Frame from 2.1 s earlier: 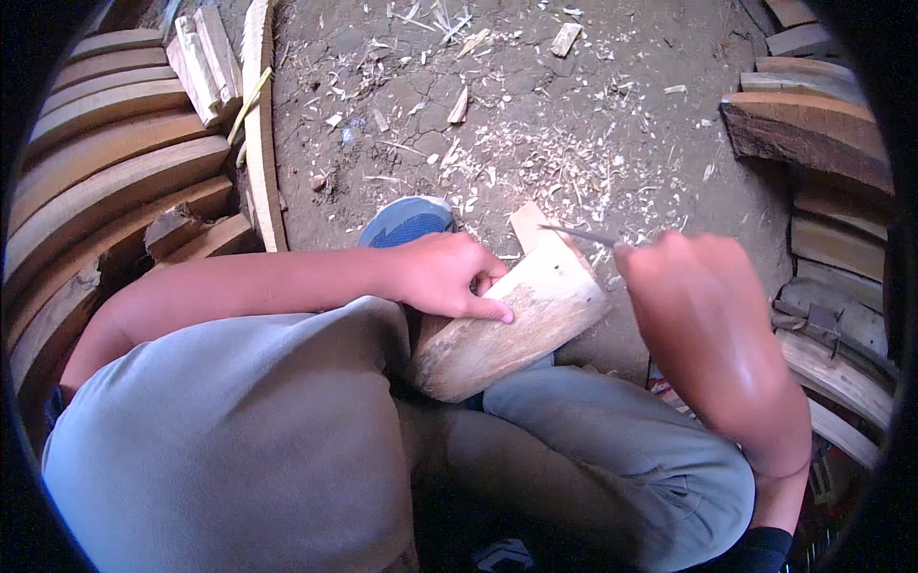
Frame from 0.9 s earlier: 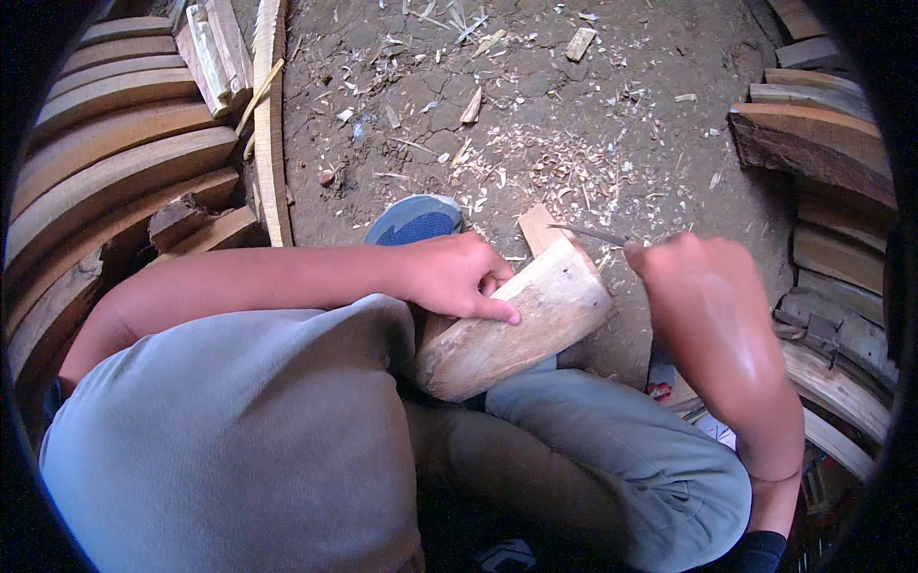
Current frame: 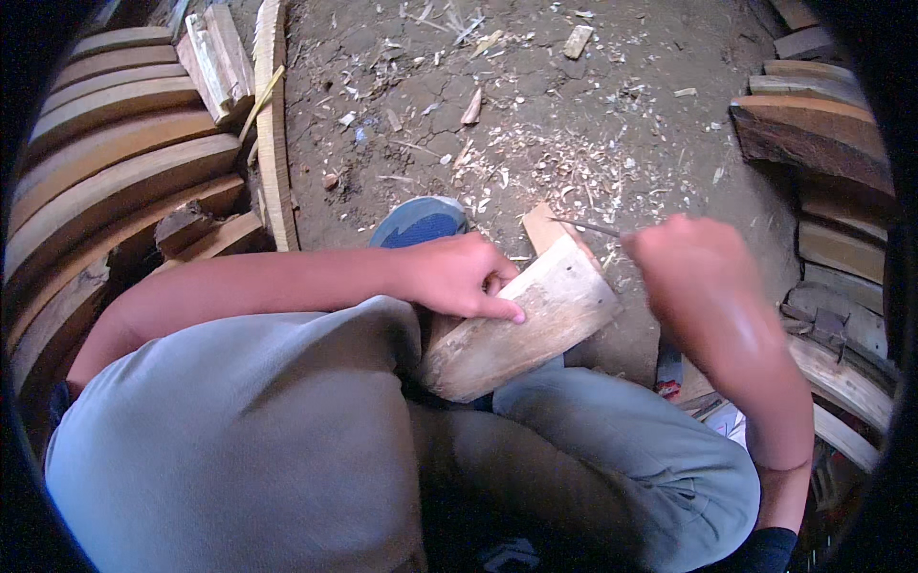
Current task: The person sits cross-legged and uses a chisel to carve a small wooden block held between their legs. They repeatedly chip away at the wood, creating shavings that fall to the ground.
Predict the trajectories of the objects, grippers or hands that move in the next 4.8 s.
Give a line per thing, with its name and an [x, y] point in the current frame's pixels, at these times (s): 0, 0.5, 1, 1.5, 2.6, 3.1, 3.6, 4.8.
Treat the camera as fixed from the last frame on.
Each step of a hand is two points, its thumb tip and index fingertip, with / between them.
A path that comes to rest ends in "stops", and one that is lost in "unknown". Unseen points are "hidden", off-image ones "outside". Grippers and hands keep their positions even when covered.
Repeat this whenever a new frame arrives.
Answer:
carving knife with wooden handle: [608, 231] [604, 224] [602, 215] [635, 212] [607, 235] [604, 231] [590, 224] [601, 228]
left hand: [516, 317]/[501, 298] [513, 319]/[497, 299] [512, 319]/[495, 297] [501, 318]/[510, 231] [509, 316]/[485, 298] stops
right hand: [647, 263]/[644, 263] [652, 257]/[646, 258] [645, 241]/[638, 240] [672, 243]/[667, 237] [630, 267]/[622, 266] [632, 260]/[627, 262] [613, 260]/[612, 266] [631, 267]/[623, 269]

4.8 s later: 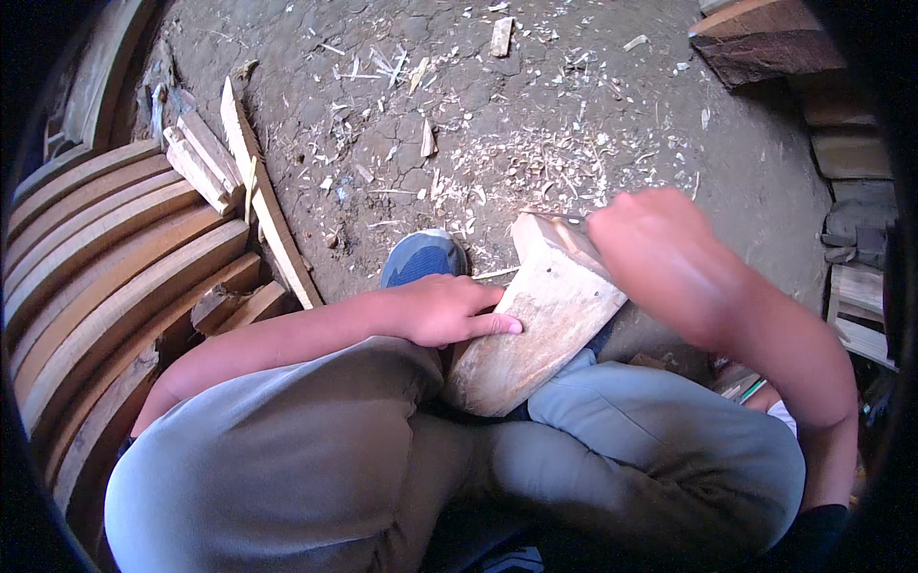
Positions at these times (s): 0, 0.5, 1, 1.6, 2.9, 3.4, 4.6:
carving knife with wooden handle: [579, 219] [593, 221] [565, 221] [593, 195] [542, 168] [548, 173] [590, 222]
pale wooden block with nailed end piece: [536, 319] [535, 319] [533, 319] [535, 318] [473, 236] [466, 230] [525, 326]
left hand: [515, 327]/[500, 312] [521, 324]/[496, 312] [521, 325]/[506, 309] [516, 332]/[493, 307] [452, 193]/[458, 159] [435, 175]/[442, 161] [528, 284]/[527, 219]
right hand: [621, 251]/[615, 255] [665, 242]/[661, 236] [622, 251]/[611, 239] [641, 210]/[633, 206] [521, 216]/[536, 168] [522, 236]/[542, 176] [596, 293]/[597, 222]

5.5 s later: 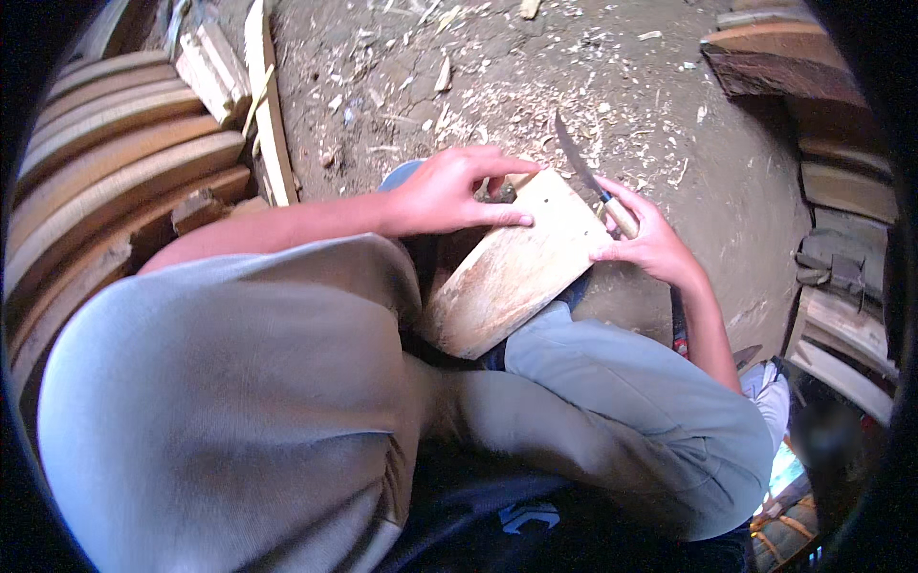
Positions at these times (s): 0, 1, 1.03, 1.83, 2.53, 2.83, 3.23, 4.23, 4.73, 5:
carving knife with wooden handle: [590, 179] [585, 176] [588, 177] [635, 211] [631, 181] [630, 205] [620, 203] [613, 202] [623, 184] [618, 187]
pale wooden block with nailed end piece: [519, 264] [523, 264] [526, 265] [537, 279] [542, 279] [539, 279] [534, 279] [539, 275] [526, 265] [525, 262]
left hand: [534, 226]/[544, 171] [490, 276]/[500, 257] [492, 278]/[502, 258] [533, 299]/[524, 278] [533, 299]/[522, 277] [536, 302]/[515, 283] [535, 300]/[512, 285] [533, 295]/[520, 276] [514, 274]/[521, 237] [520, 275]/[527, 230]
right hand: [598, 264]/[601, 183] [585, 263]/[582, 180] [589, 265]/[585, 181] [690, 235]/[670, 219] [685, 202]/[663, 187] [684, 221]/[662, 207] [684, 219]/[658, 203] [679, 242]/[661, 232] [672, 197]/[653, 184] [666, 202]/[644, 185]

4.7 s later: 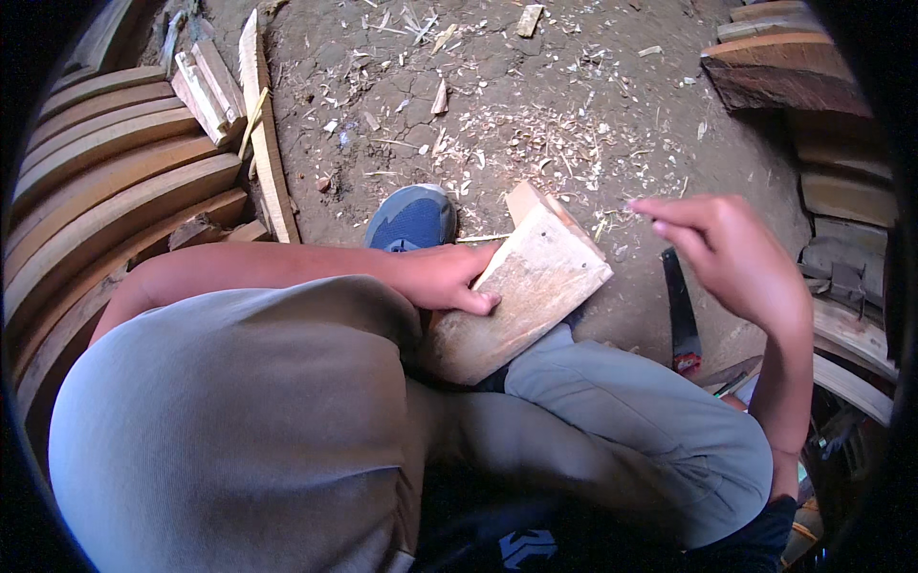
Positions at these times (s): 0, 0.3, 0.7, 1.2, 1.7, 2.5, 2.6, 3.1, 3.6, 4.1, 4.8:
carving knife with wooden handle: [617, 211] [612, 213] [581, 208] [591, 211] [585, 205] [589, 198] [589, 198] [595, 203] [584, 199] [583, 196] [574, 185]
right hand: [668, 223]/[648, 209] [661, 227]/[638, 210] [645, 235]/[621, 221] [649, 234]/[631, 223] [639, 219]/[622, 214] [644, 213]/[628, 210] [644, 211]/[628, 208] [658, 206]/[642, 204] [645, 223]/[641, 222] [639, 216]/[629, 212] [634, 198]/[624, 198]

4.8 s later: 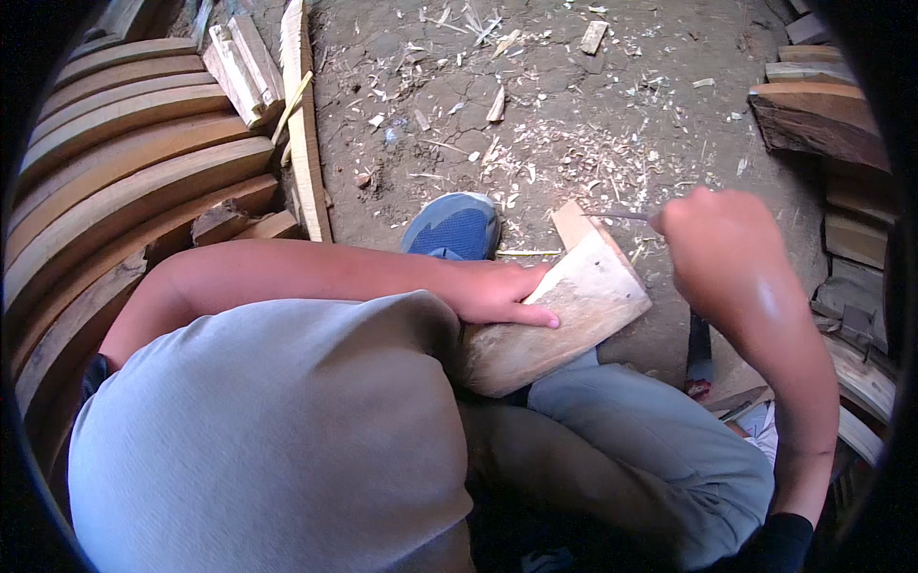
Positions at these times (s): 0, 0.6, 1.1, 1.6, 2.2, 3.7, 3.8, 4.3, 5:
carving knife with wooden handle: [634, 216] [645, 220] [629, 213] [625, 217] [621, 208] [620, 220] [618, 218] [633, 226] [694, 216]
left hand: [558, 325]/[565, 283] [559, 323]/[568, 282] [561, 323]/[570, 284] [560, 324]/[563, 289] [561, 324]/[565, 288] [558, 324]/[554, 296] [557, 322]/[553, 296] [552, 323]/[548, 298] [544, 252]/[525, 252]
right hand: [690, 238]/[679, 236] [700, 220]/[692, 217] [681, 220]/[675, 225] [675, 247]/[669, 248] [668, 233]/[666, 237] [661, 248]/[650, 243] [658, 247]/[647, 242] [668, 250]/[662, 251] [719, 240]/[710, 226]

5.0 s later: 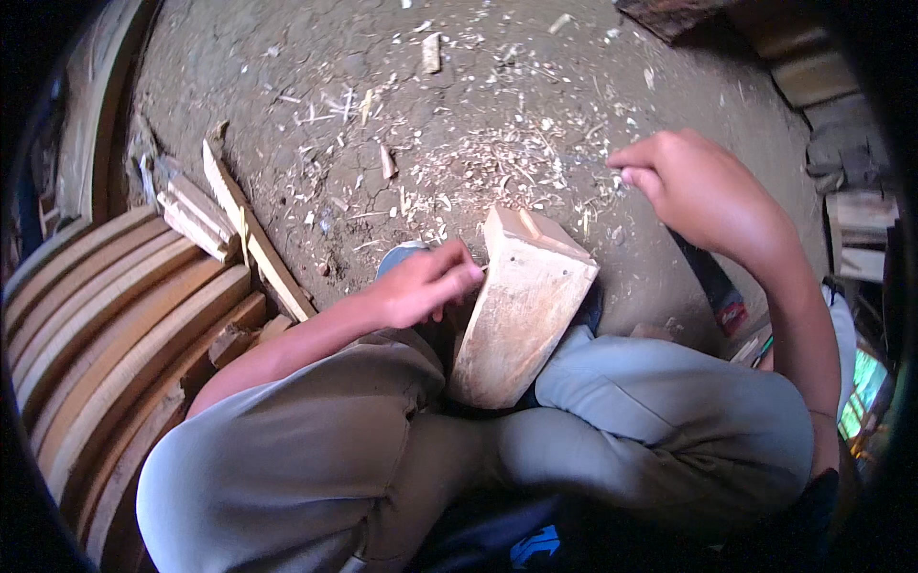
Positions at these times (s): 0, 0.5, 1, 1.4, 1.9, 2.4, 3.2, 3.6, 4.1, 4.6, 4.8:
carving knife with wooden handle: [597, 163] [561, 201] [577, 160] [576, 160] [566, 163] [575, 173] [542, 199] [529, 199] stops
left hand: [478, 268]/[474, 271] [464, 261]/[497, 209] [464, 252]/[489, 206] [455, 259]/[488, 220] [457, 260]/[479, 212] [467, 258]/[498, 216] [502, 310]/[493, 261] stops
right hand: [632, 172]/[622, 162] [584, 200]/[574, 191] [596, 171]/[583, 164] [596, 173]/[583, 161] [596, 183]/[585, 165] [605, 192]/[594, 173] [582, 184]/[580, 180] [567, 183]/[568, 177] [560, 186]/[564, 182] [558, 190]/[564, 186] [564, 186]/[572, 186]

